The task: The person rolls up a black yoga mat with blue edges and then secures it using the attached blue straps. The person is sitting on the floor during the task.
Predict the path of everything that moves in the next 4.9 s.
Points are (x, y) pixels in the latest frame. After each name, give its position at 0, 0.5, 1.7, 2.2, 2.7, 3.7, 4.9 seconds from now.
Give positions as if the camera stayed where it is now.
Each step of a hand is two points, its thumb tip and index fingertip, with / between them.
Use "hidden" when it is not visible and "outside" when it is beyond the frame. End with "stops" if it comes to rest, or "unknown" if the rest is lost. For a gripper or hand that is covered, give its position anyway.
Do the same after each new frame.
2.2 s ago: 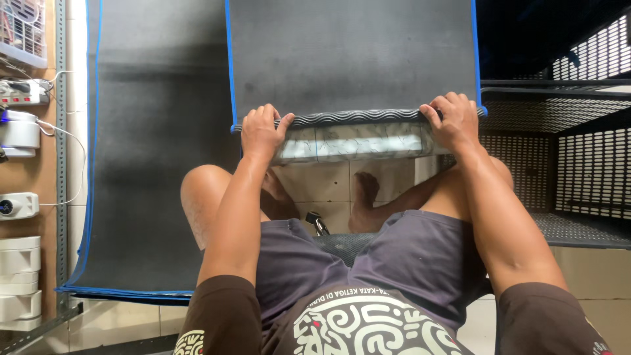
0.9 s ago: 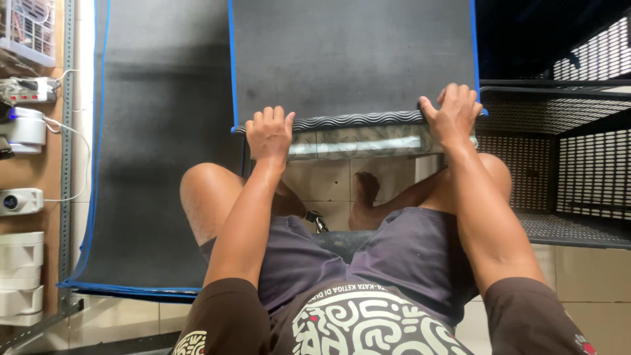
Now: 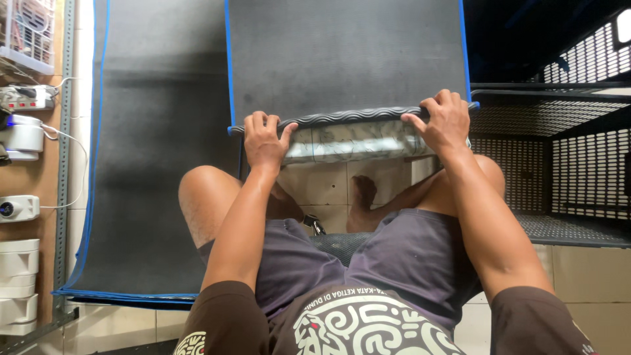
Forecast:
left hand: (296, 127)/(277, 126) (291, 131)/(276, 119) (292, 124)/(277, 127) (290, 118)/(275, 122) (303, 127)/(278, 122) (302, 116)/(279, 122) (306, 131)/(280, 125)
right hand: (406, 119)/(424, 108) (406, 115)/(425, 103) (415, 109)/(430, 116) (399, 127)/(424, 114) (398, 117)/(421, 109) (401, 115)/(419, 109) (402, 110)/(419, 109)

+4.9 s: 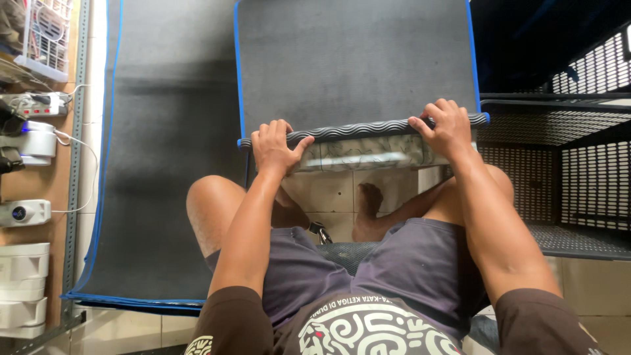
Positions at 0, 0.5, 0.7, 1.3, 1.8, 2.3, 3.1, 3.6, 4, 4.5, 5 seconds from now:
left hand: (314, 141)/(288, 135) (313, 145)/(287, 141) (312, 141)/(286, 138) (317, 143)/(292, 137) (311, 135)/(284, 130) (308, 133)/(286, 132) (310, 135)/(285, 128) (313, 144)/(287, 130) (312, 136)/(285, 130) (308, 129)/(285, 129) (315, 146)/(291, 135)
right hand: (410, 121)/(426, 119) (404, 134)/(423, 114) (403, 132)/(423, 116) (400, 132)/(424, 123) (403, 131)/(423, 117) (403, 125)/(421, 118) (403, 134)/(417, 114) (403, 133)/(416, 117) (403, 128)/(417, 117) (401, 120)/(414, 113) (401, 126)/(413, 121)

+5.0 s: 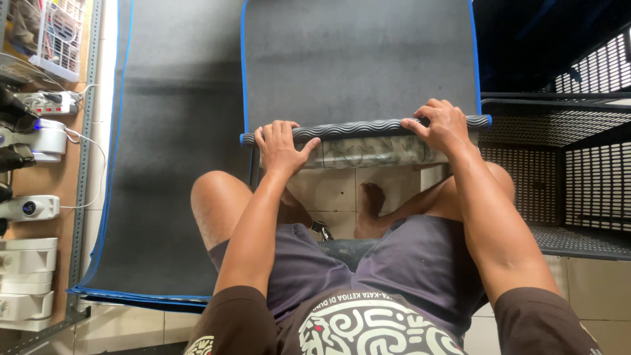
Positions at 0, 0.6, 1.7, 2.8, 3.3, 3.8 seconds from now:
left hand: (319, 141)/(295, 131) (317, 134)/(294, 134) (320, 143)/(305, 126) (357, 145)/(357, 118) (372, 139)/(356, 122) (361, 152)/(353, 122)
right hand: (403, 123)/(415, 118) (397, 134)/(419, 120) (397, 126)/(416, 116) (389, 134)/(410, 124) (388, 143)/(408, 120) (388, 137)/(405, 117)

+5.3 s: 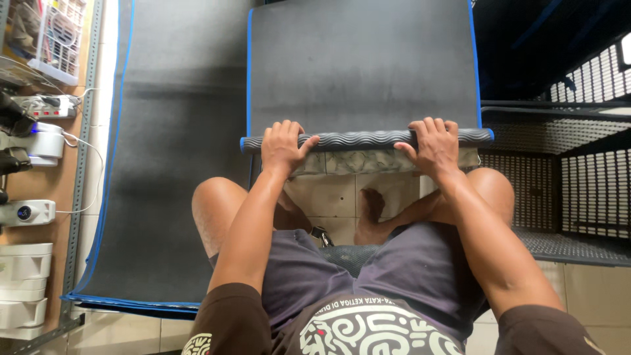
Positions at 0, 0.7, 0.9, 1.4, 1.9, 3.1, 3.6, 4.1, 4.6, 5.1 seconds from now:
left hand: (318, 140)/(299, 136) (318, 135)/(298, 135) (287, 132)/(279, 131) (277, 127)/(251, 118) (276, 128)/(249, 117) (313, 138)/(287, 125) (310, 133)/(286, 132) (312, 131)/(289, 128) (321, 140)/(291, 127) (328, 149)/(295, 141)
right hand: (397, 145)/(412, 127) (398, 139)/(414, 129) (398, 131)/(413, 125) (421, 133)/(431, 124) (426, 137)/(449, 126) (426, 130)/(437, 120) (418, 141)/(436, 125) (417, 136)/(435, 124) (418, 132)/(432, 122) (413, 148)/(435, 129)

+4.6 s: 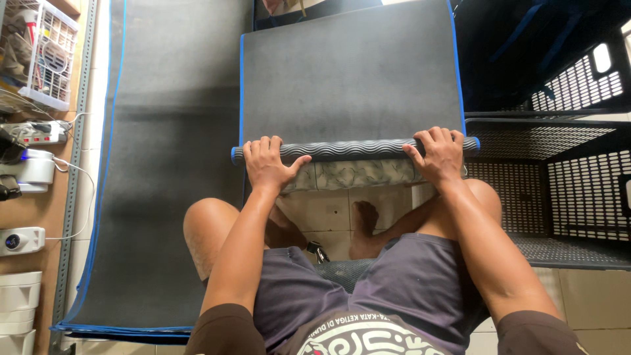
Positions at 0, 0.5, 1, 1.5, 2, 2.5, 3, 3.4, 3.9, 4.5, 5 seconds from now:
left hand: (310, 160)/(279, 148) (316, 168)/(284, 161) (317, 168)/(287, 161) (317, 175)/(289, 163) (318, 171)/(290, 164) (317, 171)/(287, 162) (317, 167)/(287, 160) (314, 165)/(286, 162) (317, 171)/(287, 159) (318, 166)/(290, 153) (312, 170)/(291, 148)
right hand: (404, 148)/(416, 138) (400, 163)/(420, 145) (402, 163)/(420, 145) (403, 162)/(419, 146) (402, 159)/(419, 145) (401, 160)/(419, 143) (398, 167)/(417, 144) (398, 167)/(413, 146) (396, 163)/(412, 147) stops

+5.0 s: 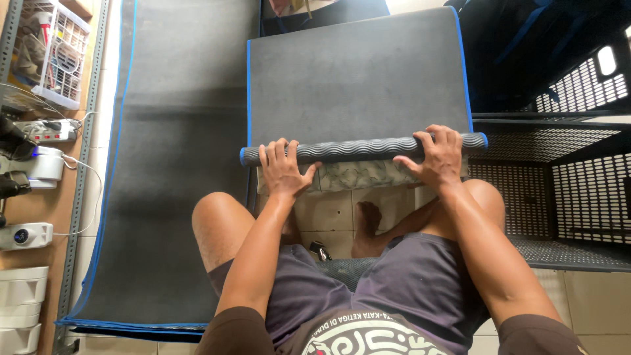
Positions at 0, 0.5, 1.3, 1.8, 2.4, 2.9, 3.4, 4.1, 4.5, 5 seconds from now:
left hand: (316, 167)/(295, 144) (320, 162)/(294, 154) (325, 172)/(299, 150) (324, 160)/(298, 148) (324, 150)/(293, 142) (328, 157)/(297, 137) (322, 168)/(295, 165) (326, 179)/(298, 160) (323, 168)/(298, 156) (323, 176)/(301, 151)
right hand: (399, 160)/(416, 135) (404, 160)/(417, 141) (404, 156)/(418, 141) (398, 159)/(416, 137) (397, 149)/(414, 132) (396, 150)/(414, 129) (397, 174)/(417, 149) (396, 170)/(417, 152) (393, 172)/(412, 145) (392, 162)/(411, 142)

